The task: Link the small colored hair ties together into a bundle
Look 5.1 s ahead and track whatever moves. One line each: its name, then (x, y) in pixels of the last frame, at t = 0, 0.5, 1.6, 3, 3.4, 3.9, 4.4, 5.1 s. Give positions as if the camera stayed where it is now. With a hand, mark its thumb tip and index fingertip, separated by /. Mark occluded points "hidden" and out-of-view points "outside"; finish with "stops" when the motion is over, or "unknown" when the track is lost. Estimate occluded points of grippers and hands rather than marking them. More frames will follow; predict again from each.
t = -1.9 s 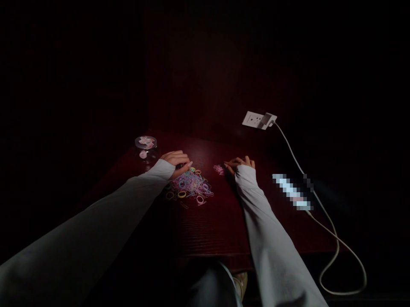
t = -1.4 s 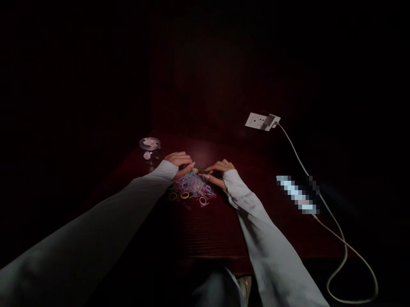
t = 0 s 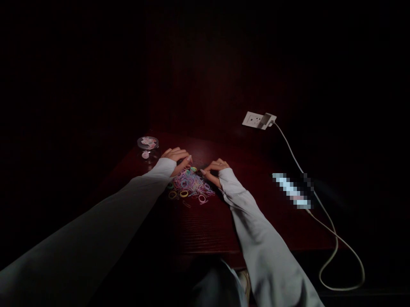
left hand: (191, 156)/(188, 164) (178, 139)/(169, 153) (185, 144)/(179, 156) (187, 145)/(181, 159) (189, 145)/(182, 160) (189, 149)/(183, 161) (191, 152)/(185, 164) (192, 151)/(186, 163)
right hand: (199, 170)/(202, 176) (198, 181)/(196, 180) (195, 179)/(193, 181) (188, 182)/(189, 184) (193, 172)/(192, 174) (200, 166)/(200, 170) (199, 182)/(203, 186) (200, 176)/(203, 180)

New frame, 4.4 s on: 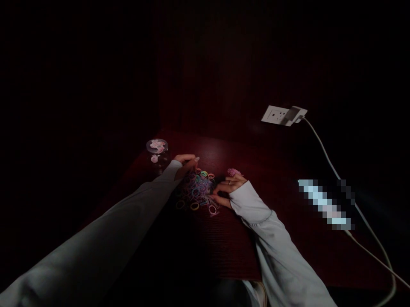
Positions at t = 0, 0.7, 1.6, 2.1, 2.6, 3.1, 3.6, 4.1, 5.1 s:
small pink hair tie: hidden hidden hidden (213, 185) (212, 187) (213, 171) (209, 174) (207, 175) (210, 173)
left hand: (201, 157)/(194, 170) (202, 157)/(196, 170) (200, 155)/(194, 168) (210, 181)/(212, 183) (211, 183)/(208, 185) (207, 171)/(204, 176) stops
right hand: (209, 192)/(214, 196) (211, 185)/(214, 188) (211, 197)/(212, 199) (211, 189)/(212, 189) (210, 191)/(211, 191) (215, 164)/(208, 179) (207, 172)/(207, 183) (204, 177)/(206, 180) (209, 172)/(211, 176)

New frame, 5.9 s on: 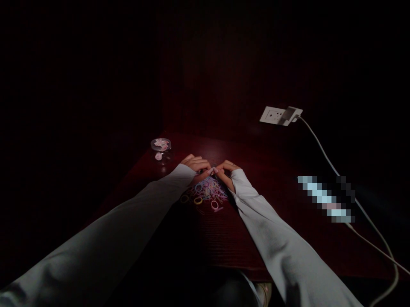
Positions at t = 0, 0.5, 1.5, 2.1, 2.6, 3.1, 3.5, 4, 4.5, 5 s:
small pink hair tie: (213, 169) (214, 169) (216, 166) (213, 170) (213, 170) (215, 166) (236, 163) hidden hidden hidden
left hand: (210, 169)/(208, 174) (210, 169)/(207, 174) (204, 162)/(198, 169) (208, 169)/(205, 173) (207, 169)/(205, 173) (204, 165)/(198, 171) (206, 167)/(198, 174) (205, 166)/(196, 172) (201, 159)/(194, 168) (201, 158)/(194, 168)
right hand: (212, 168)/(212, 174) (212, 168)/(212, 174) (222, 164)/(226, 171) (213, 169)/(214, 175) (215, 169)/(216, 175) (223, 167)/(224, 172) (238, 159)/(238, 164) (241, 163)/(241, 167) (235, 161)/(234, 164) (203, 191)/(205, 185)

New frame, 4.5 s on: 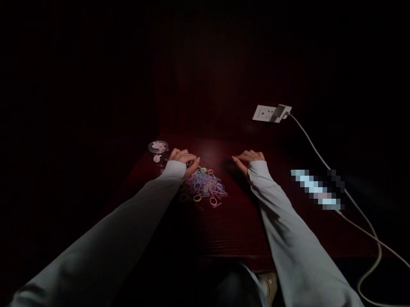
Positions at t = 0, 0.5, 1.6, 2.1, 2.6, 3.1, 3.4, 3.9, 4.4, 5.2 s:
small pink hair tie: hidden hidden (211, 169) (210, 169) (211, 170) (210, 169) (212, 169) (235, 166) hidden hidden
left hand: (197, 159)/(191, 168) (197, 158)/(191, 167) (207, 172)/(205, 174) (205, 170)/(201, 174) (203, 169)/(197, 174) (202, 166)/(198, 172) (203, 165)/(198, 171) (200, 160)/(195, 168) stops
right hand: (230, 159)/(229, 162) (201, 189)/(202, 183) (212, 165)/(213, 170) (211, 168)/(213, 173) (216, 167)/(217, 172) (215, 166)/(216, 171) (215, 166)/(216, 170) (238, 160)/(240, 165) (226, 161)/(227, 165) (203, 178)/(204, 178)

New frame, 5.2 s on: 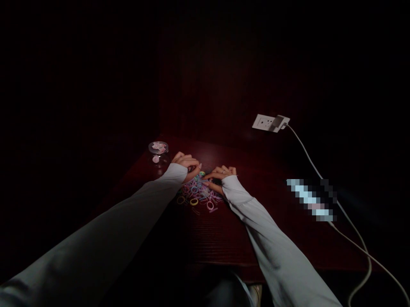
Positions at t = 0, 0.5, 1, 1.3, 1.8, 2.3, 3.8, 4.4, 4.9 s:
left hand: (200, 164)/(193, 172) (201, 166)/(198, 171) (208, 179)/(205, 176) (207, 176)/(205, 176) (206, 173)/(204, 177) (206, 172)/(203, 176) (204, 171)/(199, 176) (204, 169)/(203, 173) (203, 173)/(206, 173)
right hand: (202, 181)/(202, 181) (203, 176)/(206, 180) (210, 168)/(210, 173) (209, 168)/(210, 174) (208, 169)/(208, 178) (209, 168)/(210, 178) stops

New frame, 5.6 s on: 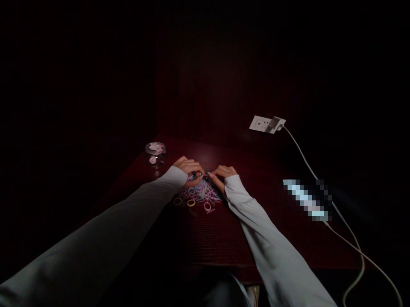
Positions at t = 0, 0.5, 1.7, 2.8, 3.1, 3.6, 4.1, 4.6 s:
left hand: (200, 176)/(201, 176) (200, 176)/(199, 177) (201, 175)/(201, 176) (202, 175)/(201, 176) (202, 176)/(201, 176) (199, 176)/(198, 177) (196, 173)/(194, 174) (194, 169)/(192, 170)
right hand: (207, 173)/(207, 178) (207, 174)/(205, 178) (207, 176)/(204, 177) (206, 178)/(204, 180) (205, 179)/(204, 180) (207, 179)/(207, 182) (211, 179)/(212, 182) (215, 173)/(216, 177)

